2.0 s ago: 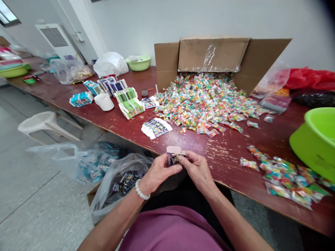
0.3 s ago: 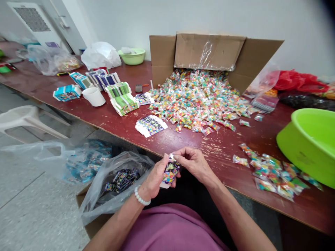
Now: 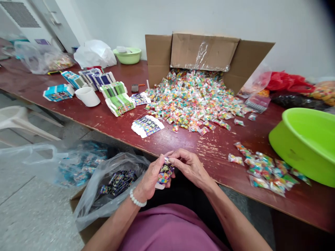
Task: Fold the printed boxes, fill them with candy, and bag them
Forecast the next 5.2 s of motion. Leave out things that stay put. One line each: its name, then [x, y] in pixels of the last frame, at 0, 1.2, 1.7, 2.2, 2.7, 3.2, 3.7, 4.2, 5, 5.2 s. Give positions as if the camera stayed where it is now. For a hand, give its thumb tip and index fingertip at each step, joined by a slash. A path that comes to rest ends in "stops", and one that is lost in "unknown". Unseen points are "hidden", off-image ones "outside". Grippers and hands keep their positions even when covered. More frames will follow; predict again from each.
purple printed candy box: [164, 174] [164, 159] [167, 163] [170, 169] [167, 172] [168, 178] [166, 175] [165, 176] hidden hidden
small clear candy packet: [204, 130] [185, 149] [179, 155] hidden hidden hidden hidden hidden hidden hidden
left hand: [163, 156]/[173, 156] [164, 159]/[160, 152] [166, 167]/[160, 159] [174, 174]/[174, 162] [171, 162]/[174, 159] [168, 156]/[175, 164] [171, 159]/[172, 161] [166, 156]/[174, 156] [120, 163]/[122, 161] [121, 156]/[121, 152]
right hand: [170, 160]/[170, 166] [189, 146]/[190, 147] [183, 151]/[186, 153] [176, 158]/[176, 162] [179, 156]/[178, 150] [176, 162]/[172, 164] [172, 167]/[171, 165] [170, 164]/[170, 167] [155, 141]/[159, 131] [155, 128]/[162, 123]

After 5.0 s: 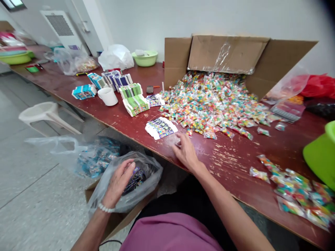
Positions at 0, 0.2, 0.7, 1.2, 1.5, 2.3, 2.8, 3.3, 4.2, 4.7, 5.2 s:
purple printed candy box: [165, 126] [165, 126] [165, 134] [173, 174] [175, 167] [178, 171] [181, 189] [177, 190] [175, 186] [155, 205] [170, 189]
small clear candy packet: [189, 132] [189, 132] [189, 132] [189, 132] [189, 132] [189, 132] [189, 132] [189, 132] [190, 147] [190, 158] [179, 172]
left hand: [135, 163]/[136, 160] [135, 156]/[135, 151] [142, 148]/[140, 141] [185, 189]/[186, 183] [187, 192]/[188, 176] [179, 171]/[168, 153] [185, 178]/[181, 167] [179, 167]/[190, 172] [181, 179]/[179, 175] [153, 211]/[158, 203] [174, 193]/[176, 185]
right hand: [169, 144]/[174, 134] [169, 130]/[176, 125] [174, 128]/[176, 129] [175, 164]/[177, 150] [167, 177]/[172, 161] [183, 160]/[184, 150] [189, 176]/[188, 171] [184, 176]/[184, 172] [185, 136]/[186, 130] [192, 158]/[188, 158] [182, 169]/[182, 168]

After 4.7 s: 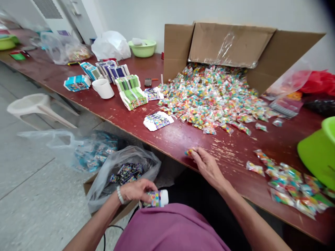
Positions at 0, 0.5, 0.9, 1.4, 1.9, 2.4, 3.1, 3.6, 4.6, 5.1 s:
purple printed candy box: [154, 199] [169, 183] [173, 183] [169, 186] [167, 187] [172, 184] [155, 179] hidden hidden hidden
purple printed candy box: [160, 120] [160, 120] [160, 120] [160, 120] [160, 120] [160, 120] [160, 120] [160, 120] [161, 120] [178, 157]
small clear candy packet: [189, 153] [178, 167] [178, 169] hidden hidden hidden hidden hidden hidden hidden
left hand: [152, 204]/[156, 196] [173, 187]/[175, 179] [178, 190]/[180, 176] [175, 172]/[179, 173] [171, 164]/[176, 173] [171, 160]/[183, 166] [152, 162]/[159, 161] [154, 128]/[150, 120] [160, 124]/[154, 120] [186, 176]/[189, 172]
right hand: [192, 153]/[187, 153] [182, 164]/[182, 163] [183, 164]/[183, 167] [178, 179]/[176, 167] [177, 179]/[173, 177] [177, 172]/[177, 174] [158, 188]/[158, 164] [176, 155]/[173, 149] [177, 154]/[175, 148] [184, 149]/[180, 148]

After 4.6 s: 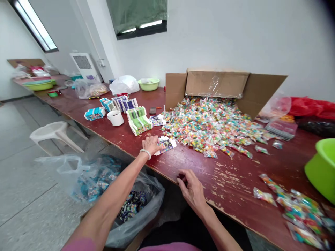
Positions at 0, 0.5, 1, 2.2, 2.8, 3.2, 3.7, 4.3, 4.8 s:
purple printed candy box: [165, 144] [181, 182] [189, 181] [186, 189] [187, 202] [185, 207] [183, 205] [182, 208] [178, 225]
left hand: [164, 148]/[159, 144] [189, 201]/[193, 198] [201, 211]/[203, 197] [191, 193]/[177, 172] [187, 195]/[187, 186] [184, 187]/[189, 185] [181, 179]/[192, 179] [182, 181]/[190, 182] [180, 214]/[178, 209]
right hand: [181, 179]/[179, 172] [186, 174]/[183, 172] [175, 189]/[183, 177] [192, 182]/[193, 168] [193, 185]/[193, 183] [192, 188]/[189, 189] [189, 188]/[190, 193] [189, 194]/[184, 192] [207, 162]/[205, 154]

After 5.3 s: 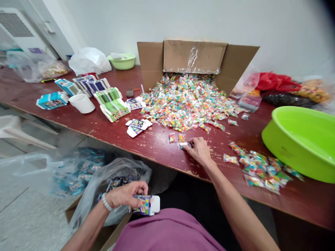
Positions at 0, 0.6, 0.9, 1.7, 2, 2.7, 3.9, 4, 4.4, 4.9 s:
purple printed candy box: [144, 204] [159, 179] [163, 183] [158, 186] [159, 184] [141, 183] hidden hidden hidden hidden
purple printed candy box: [137, 125] [137, 125] [137, 125] [137, 125] [137, 125] [137, 125] [139, 130] [153, 151] [163, 183] [159, 170]
small clear candy packet: [183, 145] [174, 160] hidden hidden hidden hidden hidden hidden hidden hidden
left hand: [140, 210]/[144, 197] [164, 181]/[163, 170] [170, 185]/[170, 172] [159, 163]/[167, 168] [159, 163]/[170, 165] [141, 169]/[147, 168] [140, 131]/[137, 130] [150, 150]/[147, 148] [172, 194]/[175, 187] [176, 182]/[170, 178]
right hand: [184, 145]/[189, 143] [179, 157]/[180, 156] [169, 170]/[165, 169] [166, 176]/[163, 178] [162, 174]/[164, 174] [158, 182]/[159, 166] [172, 152]/[173, 146] [168, 152]/[168, 147] [165, 169]/[162, 162] [161, 174]/[159, 162]

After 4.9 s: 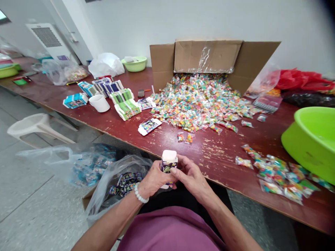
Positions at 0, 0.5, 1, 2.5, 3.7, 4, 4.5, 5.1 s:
purple printed candy box: [169, 166] [175, 167] [176, 176] [170, 182] [169, 175] [170, 177] [169, 177] [169, 181]
orange candy packet: [190, 138] [190, 138] [190, 138] [190, 138] [179, 159] [175, 166] [176, 165] hidden
left hand: [185, 179]/[179, 175] [175, 165]/[166, 154] [175, 167]/[174, 164] [170, 160]/[177, 161] [175, 180]/[176, 169] [176, 182]/[178, 170] [178, 182]/[178, 169] [173, 165]/[176, 167]
right hand: [171, 169]/[169, 158] [179, 158]/[180, 148] [180, 160]/[180, 163] [173, 167]/[173, 170] [185, 156]/[183, 157] [179, 161]/[178, 160] [180, 158]/[183, 156] [172, 169]/[171, 166]

